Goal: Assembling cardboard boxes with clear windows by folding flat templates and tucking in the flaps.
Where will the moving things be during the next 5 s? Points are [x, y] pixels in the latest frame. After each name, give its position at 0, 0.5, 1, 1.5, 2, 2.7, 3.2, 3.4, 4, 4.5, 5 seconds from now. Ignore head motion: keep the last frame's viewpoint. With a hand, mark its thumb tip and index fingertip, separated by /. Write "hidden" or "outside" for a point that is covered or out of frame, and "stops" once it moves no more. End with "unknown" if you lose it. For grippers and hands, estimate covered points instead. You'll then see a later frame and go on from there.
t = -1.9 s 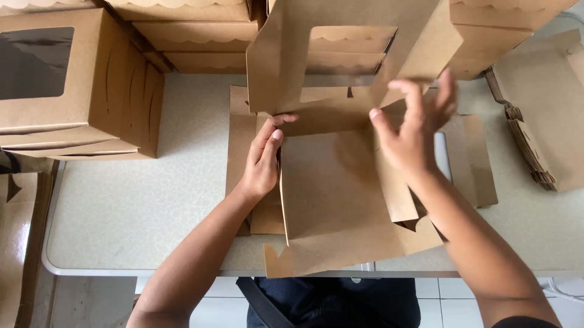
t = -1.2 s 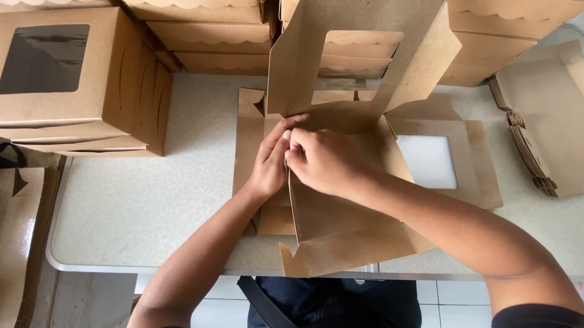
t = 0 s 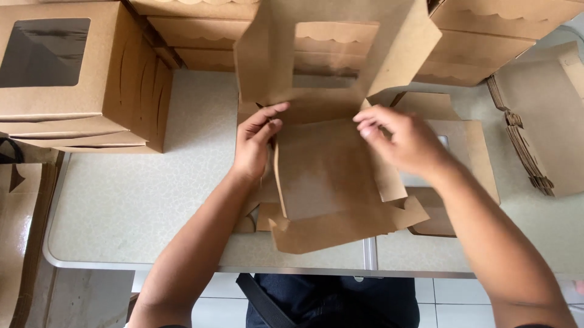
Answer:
brown cardboard box with clear window: [324, 137] [303, 121] [312, 123] [319, 120] [307, 113] [318, 113] [328, 113] [328, 114] [335, 141] [348, 154] [343, 163]
left hand: [279, 121]/[285, 106] [230, 114]/[231, 97] [251, 122]/[253, 107] [264, 132]/[271, 117] [253, 121]/[252, 101] [262, 123]/[263, 104] [274, 128]/[276, 108] [273, 128]/[276, 107] [277, 125]/[288, 110] [293, 133]/[282, 132] [282, 125]/[290, 122]
right hand: [369, 130]/[359, 122] [472, 139]/[397, 116] [405, 124]/[381, 117] [398, 117]/[382, 119] [362, 177]/[363, 148] [333, 182]/[340, 177] [314, 187]/[309, 163] [308, 204]/[308, 161] [444, 105]/[449, 76] [483, 113]/[472, 70] [440, 153]/[441, 98]

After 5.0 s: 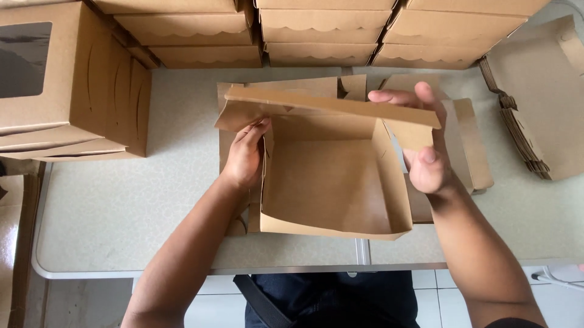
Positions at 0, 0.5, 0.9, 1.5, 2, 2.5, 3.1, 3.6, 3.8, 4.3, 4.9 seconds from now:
brown cardboard box with clear window: [328, 159] [329, 159] [312, 167] [301, 172] [302, 167] [307, 161] [301, 181] [301, 184] [298, 183] [297, 182] [291, 190]
left hand: [266, 122]/[275, 119] [262, 119]/[269, 125] [267, 122]/[267, 118] [269, 118]/[272, 117] [250, 148]/[254, 147] [272, 127]/[276, 129] [296, 121]/[298, 127] [279, 133]/[285, 134] [277, 132]/[285, 133] [269, 136]/[281, 134] [250, 165]/[262, 162]
right hand: [425, 146]/[423, 88] [416, 171]/[400, 101] [387, 221]/[380, 125] [367, 209]/[392, 148] [357, 223]/[391, 181] [371, 216]/[405, 163] [371, 233]/[393, 197] [395, 190]/[406, 197] [394, 202]/[386, 200] [384, 184]/[397, 103] [376, 217]/[378, 154]

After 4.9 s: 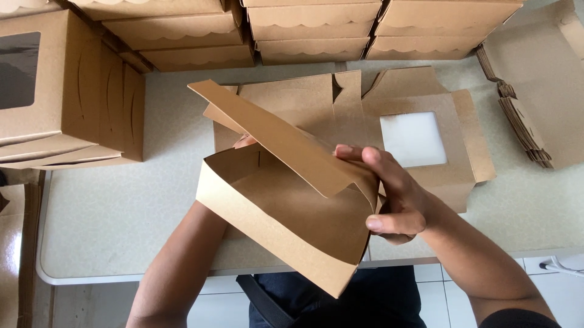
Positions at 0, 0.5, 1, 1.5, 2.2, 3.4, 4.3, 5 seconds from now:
brown cardboard box with clear window: [287, 191] [283, 190] [303, 159] [343, 109] [370, 124] [354, 144] [348, 136] [315, 153]
left hand: [247, 167]/[260, 163] [260, 160]/[278, 158] [267, 157]/[288, 158] [277, 177]/[264, 121] [309, 189]/[316, 159] [317, 201]/[301, 167] [316, 205]/[265, 154] [271, 185]/[222, 127]
right hand: [370, 217]/[367, 154] [351, 261]/[363, 219] [369, 210]/[394, 171] [419, 108]/[420, 75] [421, 91]/[465, 60] [421, 148]/[432, 95] [420, 150]/[449, 86] [371, 202]/[421, 117]

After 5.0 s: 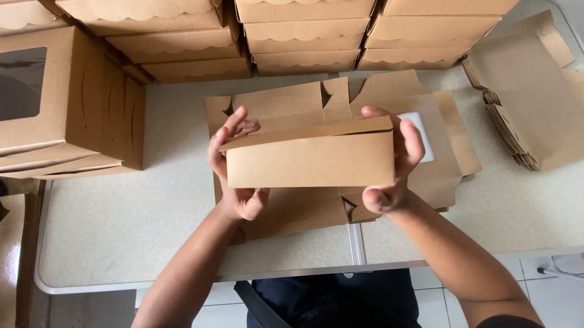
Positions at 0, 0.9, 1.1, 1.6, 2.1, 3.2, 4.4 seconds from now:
brown cardboard box with clear window: [310, 155] [318, 172] [320, 167] [319, 167] [318, 166] [322, 170] [320, 170]
left hand: [269, 187]/[222, 131] [282, 206]/[242, 165] [271, 204]/[247, 145] [250, 188]/[251, 151] [249, 196]/[257, 159] [257, 196]/[254, 132] [251, 176]/[256, 145]
right hand: [364, 201]/[408, 120] [418, 159]/[382, 139] [405, 141]/[372, 129] [389, 141]/[374, 113] [386, 130]/[372, 108] [401, 153]/[377, 147] [399, 183]/[386, 151]

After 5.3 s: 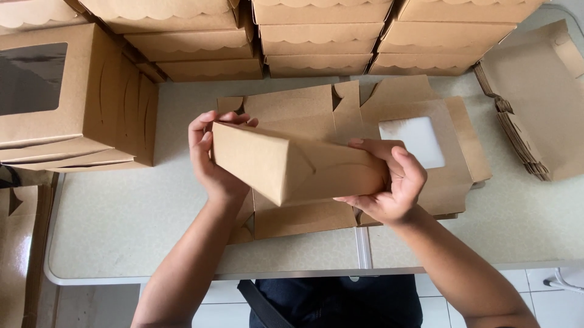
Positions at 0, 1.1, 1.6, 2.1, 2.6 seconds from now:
brown cardboard box with clear window: [294, 166] [323, 121] [311, 134] [315, 142] [320, 145]
left hand: [210, 134]/[213, 118] [276, 151]/[270, 146] [255, 139]/[266, 114] [264, 143]/[234, 95] [275, 143]/[246, 95]
right hand: [338, 199]/[398, 148] [351, 174]/[357, 137] [345, 199]/[346, 166] [360, 157]/[386, 101] [369, 146]/[383, 108]

